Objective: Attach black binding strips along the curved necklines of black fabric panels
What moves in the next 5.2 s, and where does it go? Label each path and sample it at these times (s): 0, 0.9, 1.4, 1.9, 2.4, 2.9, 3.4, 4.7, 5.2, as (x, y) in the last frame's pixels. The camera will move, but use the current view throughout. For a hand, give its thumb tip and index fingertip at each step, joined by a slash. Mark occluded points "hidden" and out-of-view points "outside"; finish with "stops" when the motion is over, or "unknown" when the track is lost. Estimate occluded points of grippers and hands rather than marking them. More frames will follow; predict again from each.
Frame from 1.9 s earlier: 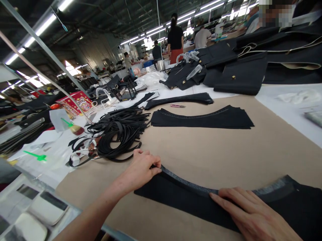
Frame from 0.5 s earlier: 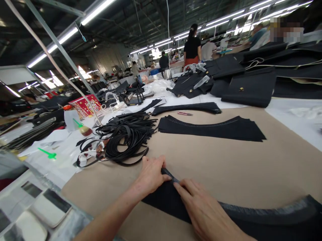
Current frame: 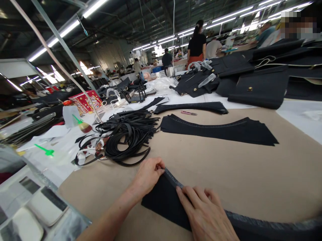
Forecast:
black fabric panel with curved neckline: (224, 229) (223, 226) (220, 228) (217, 230) (218, 227) (218, 228) (218, 228) (206, 222) (208, 223)
left hand: (162, 171)/(164, 171) (158, 175)/(167, 174) (161, 173)/(170, 165) (161, 178)/(166, 175) (162, 175)/(166, 176) (161, 170)/(165, 177) (154, 171)/(163, 178) (147, 182)/(162, 177) (146, 182)/(162, 177)
right hand: (193, 210)/(178, 189) (191, 208)/(177, 190) (178, 187)/(174, 175) (175, 183)/(172, 183) (174, 184)/(170, 183) (176, 186)/(167, 184) (179, 191)/(169, 184) (171, 184)/(159, 174) (166, 181)/(156, 169)

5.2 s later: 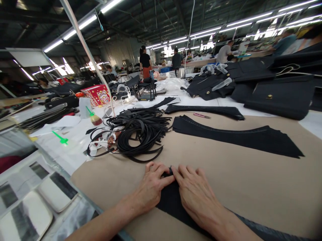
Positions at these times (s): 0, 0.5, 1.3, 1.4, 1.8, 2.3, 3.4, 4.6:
black fabric panel with curved neckline: (234, 231) outside outside outside outside outside outside outside
left hand: (163, 180)/(179, 178) (165, 180)/(179, 180) (191, 190)/(201, 196) (190, 190)/(201, 197) (191, 191)/(202, 199) (194, 196)/(210, 198) (210, 212)/(221, 204) (225, 231)/(240, 226)
right hand: (182, 182)/(171, 169) (193, 196)/(185, 175) (209, 202)/(203, 198) (209, 202)/(203, 199) (215, 208)/(208, 206) (222, 212)/(211, 212) (234, 227)/(231, 220) (259, 239)/outside

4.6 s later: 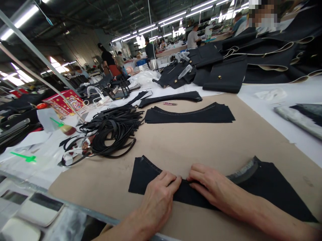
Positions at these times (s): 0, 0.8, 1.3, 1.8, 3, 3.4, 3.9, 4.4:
black fabric panel with curved neckline: (200, 194) (205, 197) (201, 201) (198, 207) (199, 208) (201, 211) stops
left hand: (173, 186)/(184, 179) (185, 193)/(199, 184) (181, 204)/(194, 189) (191, 196)/(203, 192) (202, 215)/(213, 197) (206, 207)/(214, 197) (217, 206)/(234, 208) (220, 226)/(232, 208)
right hand: (193, 183)/(193, 190) (206, 186)/(207, 193) (206, 191)/(208, 195) (210, 197)/(208, 196) (220, 199)/(220, 204) (232, 208)/(225, 201) (243, 205)/(240, 208) (245, 206)/(249, 212)

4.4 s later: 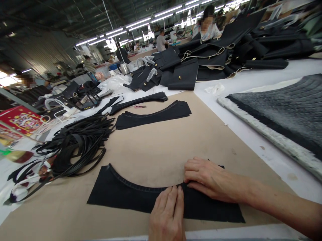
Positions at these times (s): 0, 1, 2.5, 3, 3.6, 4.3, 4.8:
left hand: (174, 208)/(182, 189) (185, 187)/(197, 184) (198, 194)/(206, 176) (198, 187)/(207, 171) (197, 189)/(207, 171) (205, 187)/(213, 173) (208, 188)/(214, 172)
right hand: (190, 185)/(192, 188) (203, 179)/(201, 181) (216, 172)/(212, 176) (219, 170)/(212, 173) (222, 169)/(215, 173) (229, 176)/(212, 172) (242, 169)/(219, 160)

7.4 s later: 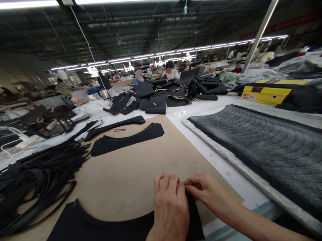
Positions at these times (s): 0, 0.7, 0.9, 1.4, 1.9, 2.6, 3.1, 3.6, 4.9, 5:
black fabric panel with curved neckline: (130, 233) (129, 231) (129, 232) (130, 232) (128, 235) (126, 238) stops
left hand: (179, 187)/(186, 191) (174, 176)/(176, 177) (183, 190)/(182, 188) (182, 191)/(181, 190) (186, 199)/(181, 194) (184, 199)/(182, 196) (184, 212)/(181, 206) (182, 208)/(180, 205) stops
right hand: (186, 189)/(190, 200) (188, 184)/(189, 193) (188, 185)/(186, 192) (188, 188)/(189, 194) (187, 189)/(187, 194) (185, 189)/(192, 199) (186, 189)/(188, 196) (188, 192)/(189, 196) (187, 190)/(187, 193) (188, 190)/(188, 191)

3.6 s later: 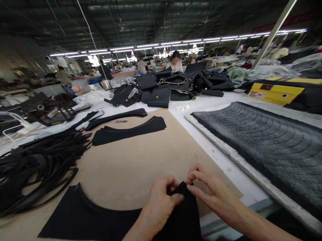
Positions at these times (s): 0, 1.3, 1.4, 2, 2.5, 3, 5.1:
black fabric panel with curved neckline: (127, 226) (127, 226) (127, 225) (128, 225) (128, 225) (129, 224) (128, 139)
left hand: (182, 199)/(181, 196) (181, 201)/(181, 198) (181, 201)/(182, 197) (184, 199)/(177, 196) (186, 202)/(180, 199) (183, 193)/(183, 201) (97, 139)/(101, 138)
right hand: (190, 185)/(190, 188) (189, 182)/(189, 185) (190, 183)/(189, 184) (183, 193)/(183, 192) (184, 194)/(185, 193) (181, 188)/(185, 193) (157, 119)/(158, 121)

